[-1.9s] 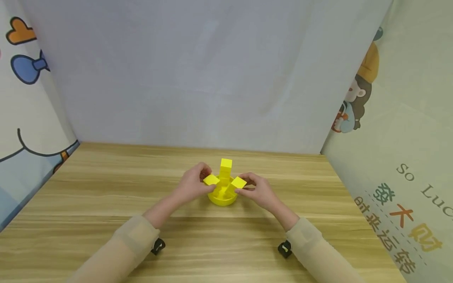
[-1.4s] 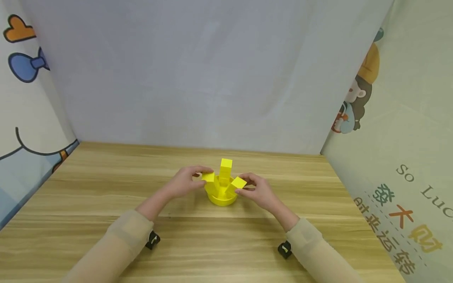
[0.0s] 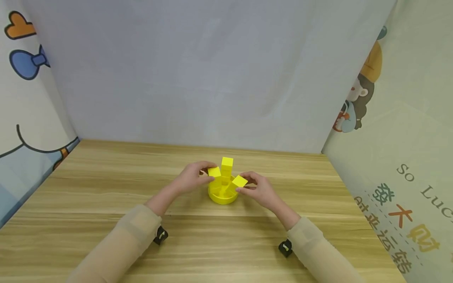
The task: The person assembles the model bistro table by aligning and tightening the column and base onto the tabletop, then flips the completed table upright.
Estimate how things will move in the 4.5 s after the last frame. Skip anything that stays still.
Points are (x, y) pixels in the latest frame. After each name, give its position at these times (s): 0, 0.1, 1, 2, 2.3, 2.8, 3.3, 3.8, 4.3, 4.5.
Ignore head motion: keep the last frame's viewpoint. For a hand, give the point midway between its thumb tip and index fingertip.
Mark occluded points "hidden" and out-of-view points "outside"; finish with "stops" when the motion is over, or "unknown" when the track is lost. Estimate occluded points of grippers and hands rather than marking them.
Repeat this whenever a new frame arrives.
yellow square table leg: (215, 176) (215, 176) (216, 174) (223, 180) (223, 181) (218, 185) (214, 185) stops
left hand: (214, 171) (214, 170) (216, 170) (223, 178) (225, 180) (219, 181) (216, 178) stops

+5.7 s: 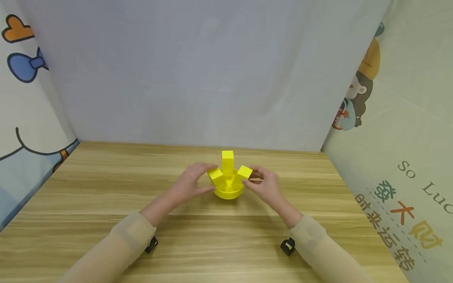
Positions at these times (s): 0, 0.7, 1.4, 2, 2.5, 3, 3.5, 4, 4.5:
yellow round model table: (229, 186) (232, 180) (235, 182) (234, 185) (226, 175) (226, 175) (232, 178) (233, 174) (223, 176)
yellow square table leg: (217, 178) (223, 164) (225, 158) (222, 162) (211, 152) (209, 155) (210, 167) (210, 174) hidden
left hand: (214, 176) (216, 175) (222, 185) (226, 185) (218, 173) (217, 167) (220, 168) (220, 173) (212, 176)
right hand: (241, 173) (248, 162) (252, 161) (248, 162) (246, 165) (238, 179) (234, 178) (233, 174) (224, 175)

